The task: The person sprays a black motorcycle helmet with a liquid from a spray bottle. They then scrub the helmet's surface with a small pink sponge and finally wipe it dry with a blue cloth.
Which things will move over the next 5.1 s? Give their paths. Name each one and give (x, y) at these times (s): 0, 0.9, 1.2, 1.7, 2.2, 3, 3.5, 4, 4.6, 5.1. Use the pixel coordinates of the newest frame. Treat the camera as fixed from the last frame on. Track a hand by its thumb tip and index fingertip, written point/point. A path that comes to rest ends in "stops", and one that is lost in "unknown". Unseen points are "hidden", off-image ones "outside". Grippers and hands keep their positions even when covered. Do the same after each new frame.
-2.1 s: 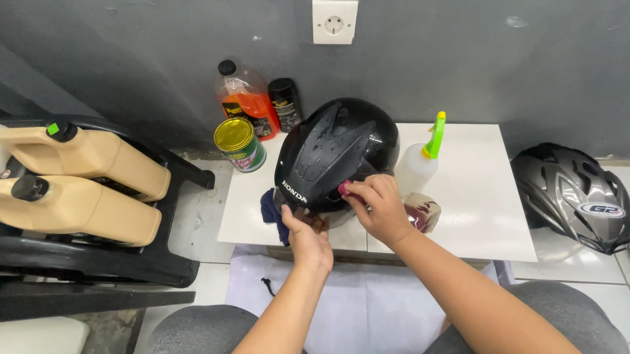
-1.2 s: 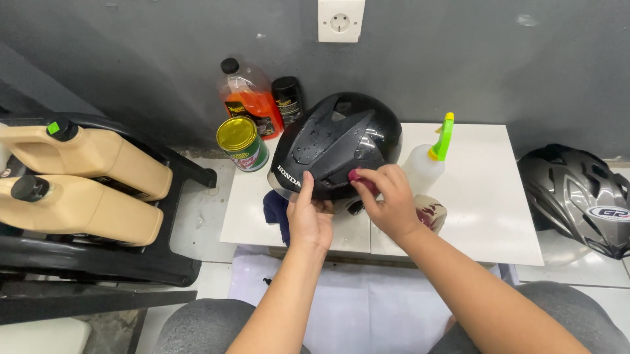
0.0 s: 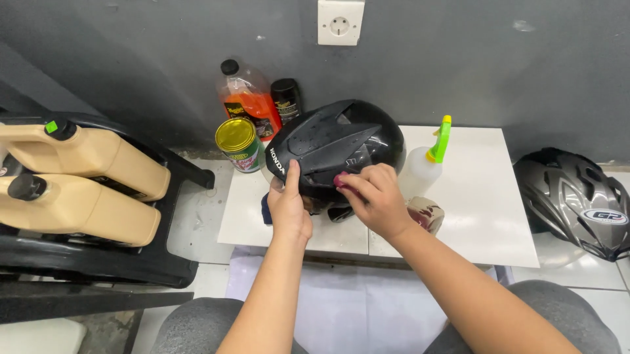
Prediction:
black Honda motorcycle helmet: (336, 150) (339, 148) (338, 148) (340, 148) (343, 149) (356, 145) (353, 146) (342, 147) stops
small pink sponge: (343, 182) (330, 184) (346, 188) (334, 185) (369, 173) (383, 192) (385, 184) (383, 183) (346, 189) (366, 192)
left hand: (296, 154)/(290, 161) (304, 163)/(302, 169) (304, 167)/(303, 175) (302, 169)/(314, 177) (314, 169)/(316, 178) (347, 173)/(334, 179) (343, 171)/(328, 175) (322, 178)/(305, 178) (308, 185)/(287, 185) (311, 181)/(286, 180)
right hand: (342, 187)/(340, 178) (333, 186)/(330, 182) (346, 192)/(346, 186) (337, 189)/(336, 183) (367, 178)/(370, 172) (377, 190)/(380, 187) (380, 179)/(384, 177) (376, 179)/(382, 174) (342, 189)/(345, 184) (359, 191)/(365, 187)

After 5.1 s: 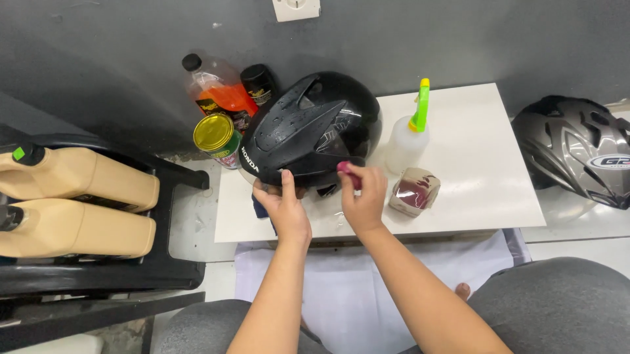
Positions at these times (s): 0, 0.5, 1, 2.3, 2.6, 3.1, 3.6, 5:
black Honda motorcycle helmet: (311, 131) (311, 130) (311, 129) (308, 129) (303, 126) (304, 126) (298, 125) (310, 138)
small pink sponge: (348, 172) (365, 172) (365, 167) (359, 168) (339, 169) (342, 174) (343, 175) (335, 177)
left hand: (286, 169)/(263, 172) (286, 169)/(262, 170) (287, 168)/(262, 170) (306, 165)/(300, 171) (295, 165)/(292, 172) (296, 166)/(293, 174) (288, 158)/(287, 169) (268, 172)/(273, 174)
right hand: (340, 172)/(346, 168) (360, 171)/(365, 170) (359, 163)/(363, 163) (352, 166)/(356, 164) (333, 169)/(337, 167) (333, 173)/(339, 172) (339, 172)/(343, 171) (328, 175)/(330, 169)

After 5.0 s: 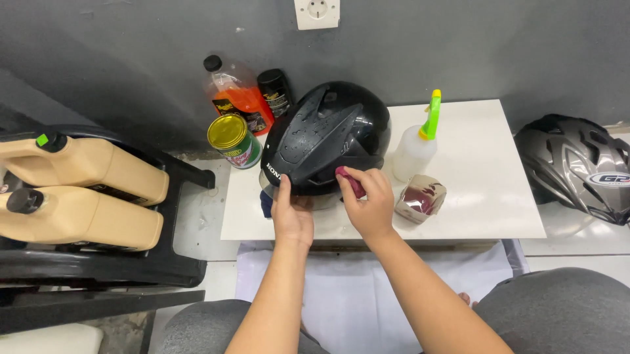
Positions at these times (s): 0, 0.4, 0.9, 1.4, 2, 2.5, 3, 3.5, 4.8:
black Honda motorcycle helmet: (326, 140) (326, 140) (331, 139) (336, 140) (339, 134) (337, 143) (335, 142) (338, 140) (330, 144)
small pink sponge: (348, 178) (335, 180) (344, 175) (362, 146) (343, 185) (343, 170) (346, 166) (332, 163) hidden
left hand: (284, 170)/(288, 172) (296, 170)/(303, 170) (309, 169)/(325, 169) (329, 168)/(344, 164) (314, 169)/(332, 165) (308, 170)/(329, 166) (317, 166)/(338, 164) (322, 170)/(343, 167) (328, 178)/(334, 176)
right hand: (341, 176)/(344, 170) (329, 180)/(330, 172) (339, 174)/(340, 167) (357, 147)/(356, 139) (343, 186)/(342, 180) (346, 172)/(345, 167) (347, 170)/(346, 164) (332, 166)/(331, 161) (308, 160)/(309, 154)

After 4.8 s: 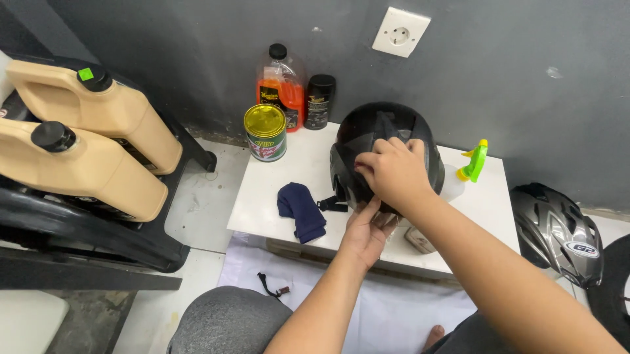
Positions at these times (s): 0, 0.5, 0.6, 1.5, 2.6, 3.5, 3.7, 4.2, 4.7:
black Honda motorcycle helmet: (385, 159) (386, 158) (387, 157) (384, 155) (383, 152) (388, 149) (389, 147) (380, 142) (378, 143)
small pink sponge: hidden (371, 187) (371, 194) (372, 181) (347, 174) (415, 175) (413, 173) (408, 165) (404, 160)
left hand: (379, 191)/(377, 190) (346, 177)/(358, 188) (344, 169)/(356, 179) (361, 182)/(359, 190) (375, 194)/(367, 191) (360, 180)/(330, 168) (380, 197)/(344, 156) (378, 192)/(347, 165) (384, 190)/(357, 175)
right hand: (362, 169)/(362, 164) (374, 190)/(372, 183) (376, 194)/(373, 188) (375, 183)/(372, 176) (351, 185)/(344, 180) (409, 174)/(413, 166) (405, 172)/(409, 165) (405, 164)/(405, 159) (401, 161)/(402, 154)

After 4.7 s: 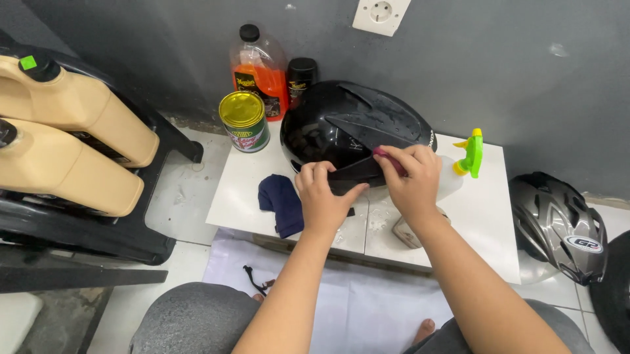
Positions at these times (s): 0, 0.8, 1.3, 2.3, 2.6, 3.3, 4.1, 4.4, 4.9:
black Honda motorcycle helmet: (355, 136) (361, 138) (362, 137) (369, 142) (375, 140) (370, 140) (355, 144) stops
small pink sponge: (382, 154) (385, 168) (408, 160) (439, 196) (440, 208) (427, 217) (412, 227) stops
left hand: (362, 186)/(332, 171) (356, 188)/(342, 179) (357, 189)/(341, 180) (355, 177)/(334, 200) (372, 171)/(375, 183) (352, 173)/(350, 188) (277, 219)/(270, 215) (281, 220)/(273, 209) (276, 199)/(280, 196)
right hand: (380, 155)/(380, 147) (384, 171)/(385, 164) (403, 163)/(407, 157) (429, 196)/(431, 191) (431, 208)/(434, 203) (421, 217)/(422, 215) (288, 230)/(282, 206) (276, 203)/(299, 185) (279, 178)/(300, 177)

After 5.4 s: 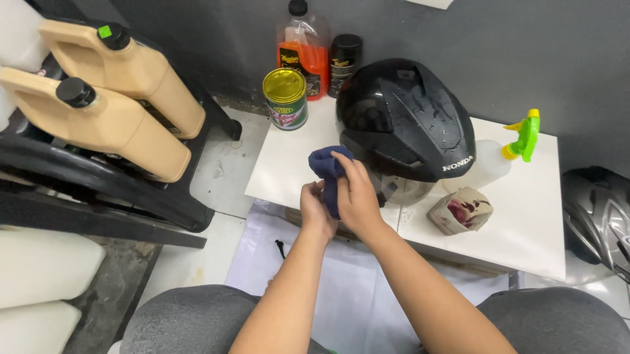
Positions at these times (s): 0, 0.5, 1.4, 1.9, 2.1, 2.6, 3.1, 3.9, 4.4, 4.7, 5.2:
black Honda motorcycle helmet: (405, 123) (407, 124) (398, 135) (390, 135) (390, 134) (391, 134) (391, 133) (393, 130) stops
dark blue cloth: (330, 175) (402, 133) (405, 147) (415, 145) (397, 154) (416, 143) (400, 168) (400, 169) (398, 163) (406, 173) (416, 156)
left hand: (314, 182)/(324, 183) (386, 162)/(398, 171) (356, 143)/(359, 156) (353, 147)/(358, 160) (351, 146)/(357, 159) (350, 142)/(356, 156) (346, 140)/(354, 154) (343, 137)/(350, 150) stops
right hand: (346, 177)/(332, 152) (410, 139)/(397, 125) (395, 172)/(391, 148) (412, 169)/(406, 153) (395, 178)/(387, 163) (413, 167)/(408, 149) (396, 193)/(386, 178) (392, 195)/(386, 178) (390, 185)/(387, 168) (399, 195)/(393, 181) (405, 175)/(406, 156)

